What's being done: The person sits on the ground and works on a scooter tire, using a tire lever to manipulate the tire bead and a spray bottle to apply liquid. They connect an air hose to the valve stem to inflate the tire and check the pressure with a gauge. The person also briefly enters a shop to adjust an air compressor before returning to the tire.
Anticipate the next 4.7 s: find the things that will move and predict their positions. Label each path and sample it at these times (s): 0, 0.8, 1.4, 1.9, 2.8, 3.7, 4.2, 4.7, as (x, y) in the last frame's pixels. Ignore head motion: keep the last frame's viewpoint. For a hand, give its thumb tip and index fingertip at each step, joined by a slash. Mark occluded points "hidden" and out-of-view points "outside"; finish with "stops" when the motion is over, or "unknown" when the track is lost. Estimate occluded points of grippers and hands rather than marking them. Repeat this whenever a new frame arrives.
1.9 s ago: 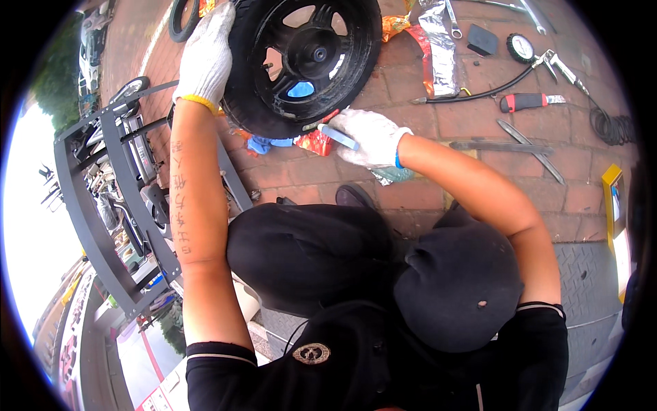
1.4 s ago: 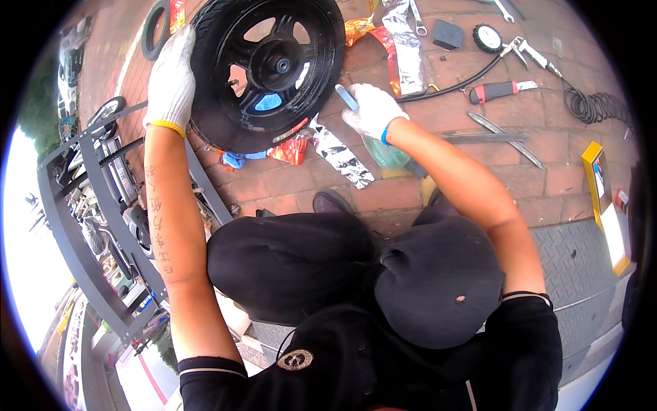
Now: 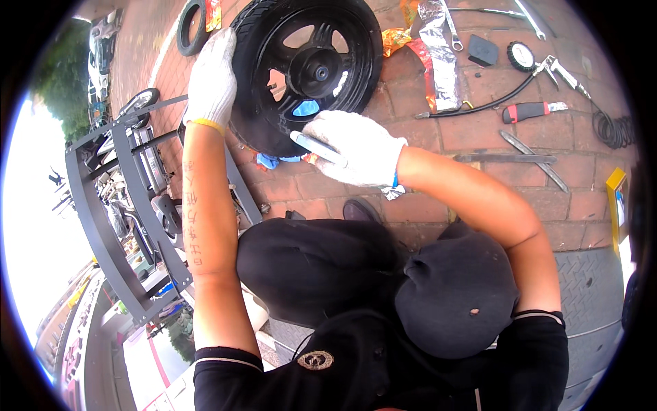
black scooter wheel with tire: (306, 72) (302, 70) (304, 66) (303, 68) (306, 65) (322, 49) outside outside
green spray bottle with blue nozzle: (328, 154) (453, 151) (581, 172) (579, 177) stops
left hand: (220, 54)/(230, 32) (223, 49)/(227, 34) (218, 48)/(228, 31) (216, 37)/(221, 33) (246, 27)/(228, 26) (304, 26)/outside outside outside
right hand: (321, 162)/(309, 135) (436, 137)/(449, 105) (594, 160)/(611, 170) (573, 187)/(584, 192) (456, 190)/(456, 178) (505, 217)/(499, 208) (559, 160)/(557, 145) outside

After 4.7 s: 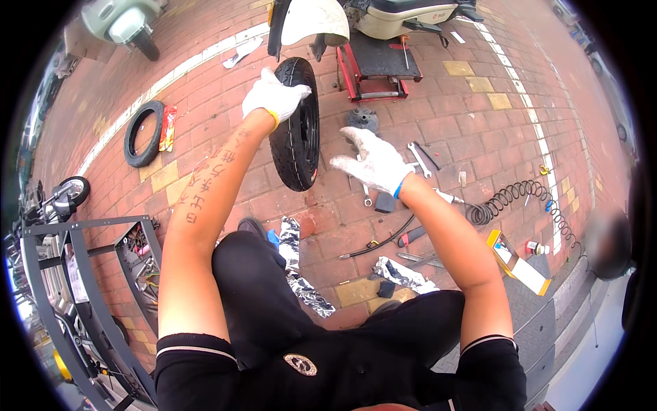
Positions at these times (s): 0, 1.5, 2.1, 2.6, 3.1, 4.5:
black scooter wheel with tire: (296, 125) (309, 97) (307, 89) (309, 90) (306, 82) (295, 88)
round gray drum brake plate: (362, 120) (362, 120) (362, 120) (362, 120) (362, 120) (304, 87)
left hand: (307, 90)/(264, 71) (282, 67)/(278, 57) (289, 90)/(290, 82) (274, 70)/(280, 78) (288, 89)/(289, 80) (282, 99)/(285, 89)
right hand: (335, 163)/(348, 131) (308, 98)/(339, 88) (308, 86)/(308, 83) (297, 131)/(312, 95) (340, 123)/(353, 106) (297, 96)/(314, 76)

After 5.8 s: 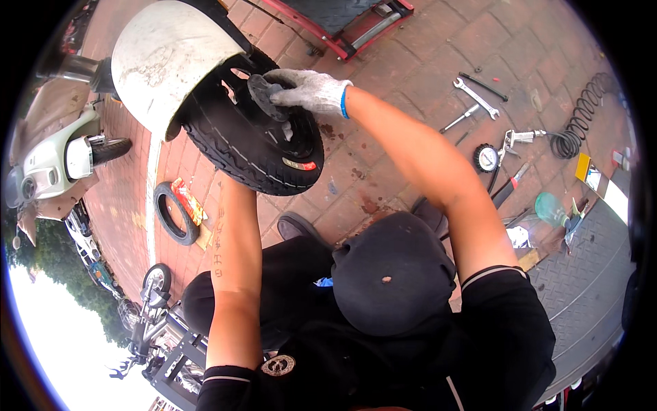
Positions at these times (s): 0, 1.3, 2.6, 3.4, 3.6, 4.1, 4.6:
black scooter wheel with tire: (257, 128) (308, 90) (311, 87) (311, 91) (312, 89) (315, 91) (304, 120)
left hand: (241, 102)/(259, 91) (275, 111)/(286, 108) (261, 123)/(267, 109) (269, 115)/(273, 107) (270, 113)/(274, 105) (264, 108)/(287, 94) (242, 111)/(270, 94)
right hand: (274, 101)/(267, 79) (288, 100)/(286, 78) (305, 93)/(304, 75) (300, 93)/(296, 78) (301, 93)/(296, 78) (299, 93)/(292, 80) (281, 104)/(275, 90)

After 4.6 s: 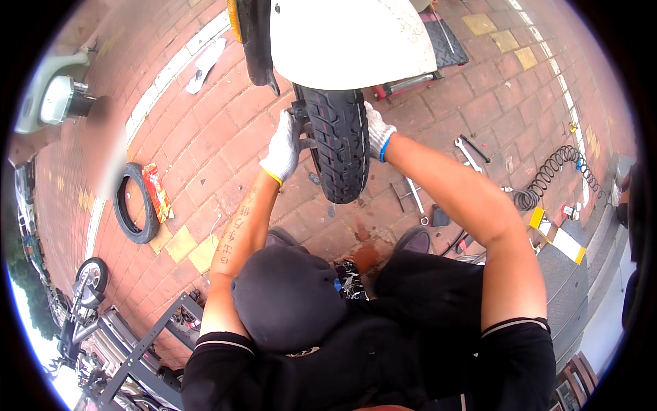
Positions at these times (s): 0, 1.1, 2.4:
black scooter wheel with tire: (336, 139) (302, 122) (287, 122)
left hand: (281, 109)/(307, 104) (245, 105)/(277, 87) (294, 108)/(284, 79)
right hand: (323, 117)/(314, 102) (318, 89)/(328, 58) (481, 153)/(483, 145)

